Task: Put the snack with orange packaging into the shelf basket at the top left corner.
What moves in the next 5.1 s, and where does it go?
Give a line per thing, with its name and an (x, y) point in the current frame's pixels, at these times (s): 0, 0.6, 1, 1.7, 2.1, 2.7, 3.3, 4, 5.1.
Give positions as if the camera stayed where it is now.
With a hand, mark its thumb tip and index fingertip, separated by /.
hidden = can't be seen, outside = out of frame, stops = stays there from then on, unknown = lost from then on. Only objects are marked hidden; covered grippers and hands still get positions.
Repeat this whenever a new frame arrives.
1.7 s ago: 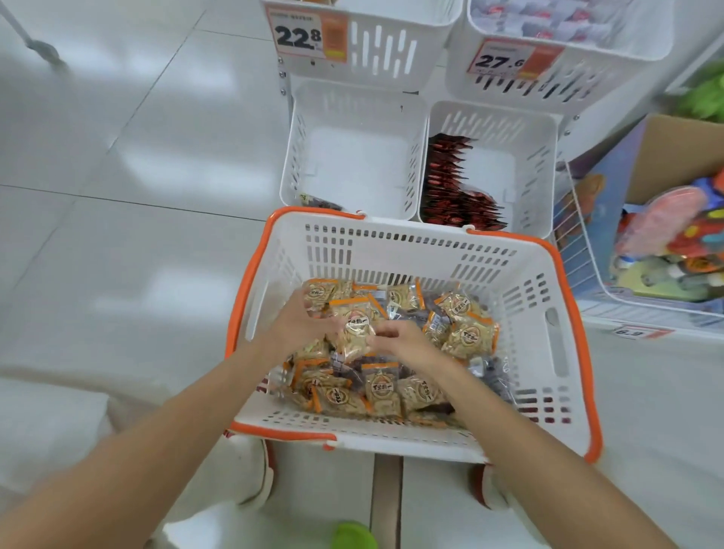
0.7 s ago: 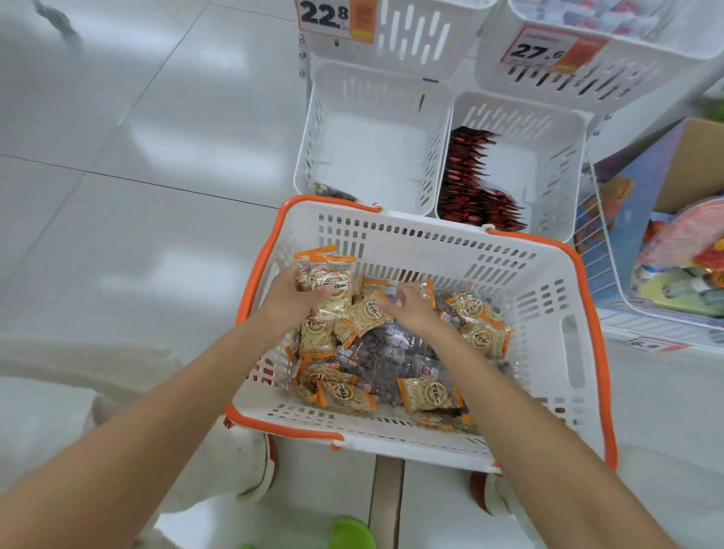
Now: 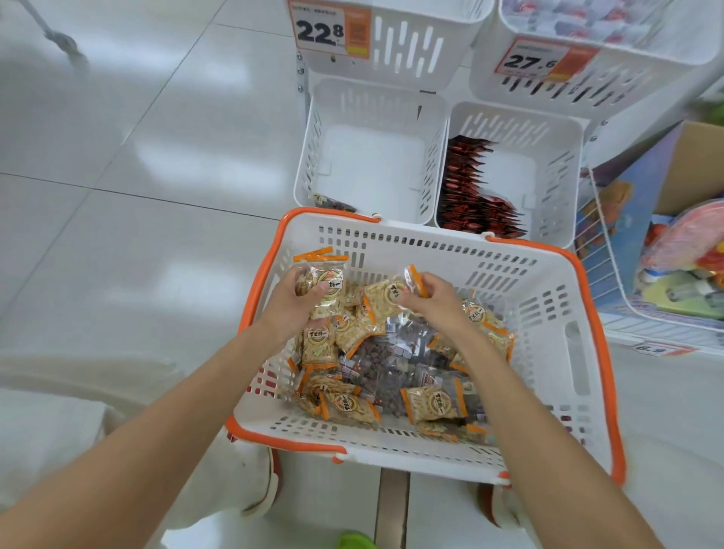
orange snack packets: (324, 285) (363, 208) (358, 20) outside outside outside outside stops
orange snack packets: hidden hidden hidden hidden hidden hidden hidden (353, 325) (337, 315)
orange snack packet: (348, 408) (348, 408) (348, 408) (348, 408) (348, 408) (348, 408) (348, 408) (348, 408) (378, 418)
left hand: (328, 281)/(312, 263) (390, 247)/(368, 202) (369, 58)/outside outside outside outside (376, 211)/(357, 197) (339, 319)/(326, 300) (341, 312)/(332, 299)
right hand: (394, 298)/(401, 291) (357, 203)/(353, 199) (343, 21)/outside outside outside outside (404, 202)/(401, 187) (367, 329)/(366, 337) (378, 420)/(381, 413)

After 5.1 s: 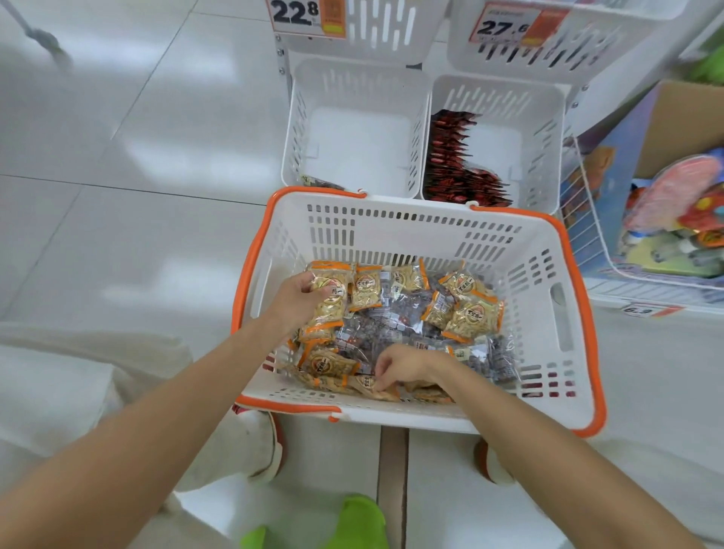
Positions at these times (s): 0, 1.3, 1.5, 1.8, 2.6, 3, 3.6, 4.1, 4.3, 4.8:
orange snack packets: (329, 291) (352, 289) (356, 282) (385, 281) (378, 262) (333, 171) outside outside outside outside
orange snack packet: hidden (417, 364) (405, 319) (408, 298) hidden hidden hidden hidden hidden hidden
left hand: (332, 287)/(323, 276) (352, 294)/(334, 269) (353, 280)/(340, 261) (404, 310)/(402, 279) (366, 250)/(368, 244) (371, 205)/(349, 168) outside outside outside outside
right hand: (373, 389)/(377, 383) (427, 345)/(442, 356) (417, 295)/(416, 312) (420, 260)/(416, 258) (380, 255)/(393, 244) (329, 179)/(326, 182) outside outside outside outside

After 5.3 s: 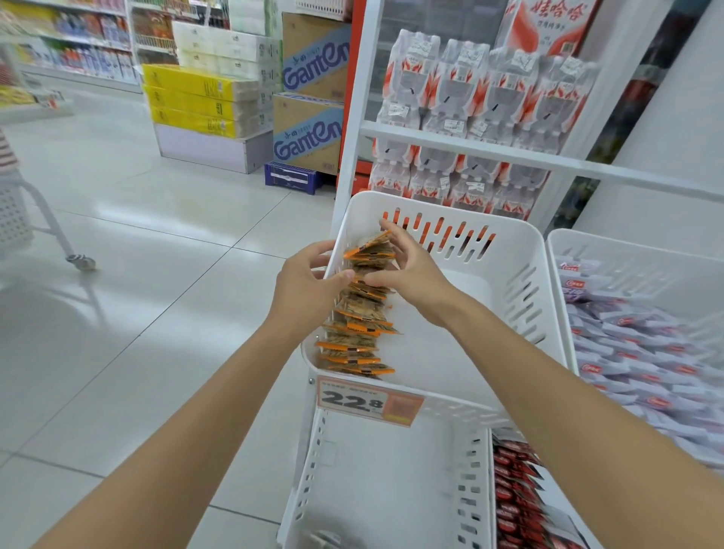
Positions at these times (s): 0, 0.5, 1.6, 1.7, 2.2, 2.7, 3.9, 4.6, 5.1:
left hand: (352, 267)/(343, 240) (354, 266)/(342, 241) (338, 251)/(344, 244) (337, 251)/(343, 244) (339, 251)/(340, 244) (404, 484)/(384, 461) outside outside outside
right hand: (363, 275)/(384, 220) (346, 272)/(378, 229) (372, 253)/(383, 229) (379, 246)/(394, 226) (361, 266)/(382, 234) (479, 483)/(473, 444) outside outside outside

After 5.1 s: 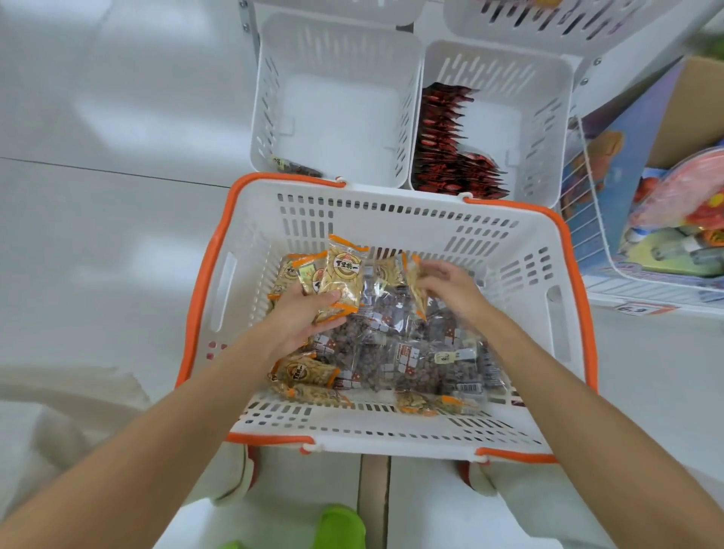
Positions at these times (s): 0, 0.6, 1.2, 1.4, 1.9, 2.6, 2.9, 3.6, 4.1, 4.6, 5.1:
orange snack packets: (334, 277) (315, 238) (328, 206) (322, 151) outside outside outside outside stops
orange snack packet: (414, 284) (372, 249) hidden hidden hidden hidden hidden hidden hidden hidden hidden
left hand: (343, 297)/(334, 279) (337, 264)/(329, 234) (350, 233)/(355, 202) (352, 205)/(365, 157) outside outside outside outside outside (297, 109)/(288, 86) (286, 276)/(284, 255)
right hand: (416, 283)/(412, 270) (364, 232)/(363, 211) (339, 181)/(375, 122) (330, 135)/(344, 118) outside outside outside outside outside (342, 95)/(337, 73) (352, 297)/(358, 270)

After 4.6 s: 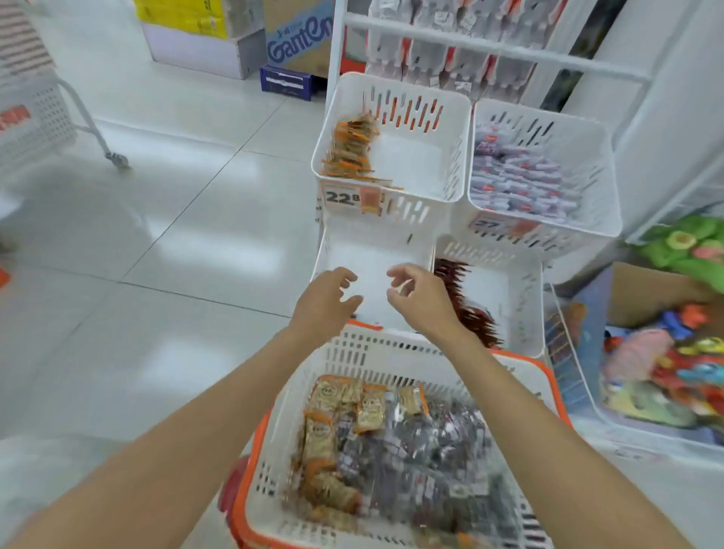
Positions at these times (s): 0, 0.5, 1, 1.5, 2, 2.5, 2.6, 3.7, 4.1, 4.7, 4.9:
orange snack packets: (371, 408) (370, 414) (359, 441) (359, 417) (330, 407) (348, 387) (345, 387) (400, 204) (388, 159) (378, 176) (370, 178)
orange snack packet: (413, 401) (413, 401) (412, 403) (389, 398) hidden hidden hidden hidden hidden hidden hidden
left hand: (361, 297)/(356, 281) (331, 408)/(329, 390) (364, 426)/(353, 427) (347, 391)/(357, 393) (339, 408)/(325, 380) (354, 374)/(337, 360) (369, 402)/(349, 367) (393, 236)/(386, 155) (363, 174)/(343, 146) (348, 177)/(338, 136) (350, 177)/(339, 138)
right hand: (390, 290)/(387, 277) (374, 429)/(380, 403) (410, 404)/(432, 394) (406, 414)/(412, 409) (348, 501)/(346, 497) (381, 388)/(375, 389) (364, 393)/(363, 389) (405, 206)/(403, 196) (397, 165)/(387, 157) (368, 174)/(372, 172) (358, 157)/(359, 171)

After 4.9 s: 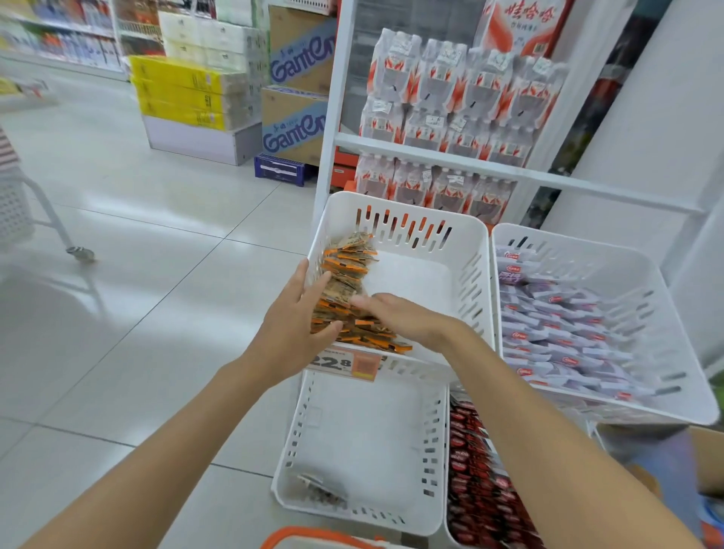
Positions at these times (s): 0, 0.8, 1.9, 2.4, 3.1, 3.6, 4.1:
left hand: (341, 321)/(327, 269) (343, 318)/(332, 276) outside outside outside outside outside
right hand: (352, 297)/(353, 306) (369, 315)/(385, 284) outside outside outside outside outside/(420, 508)

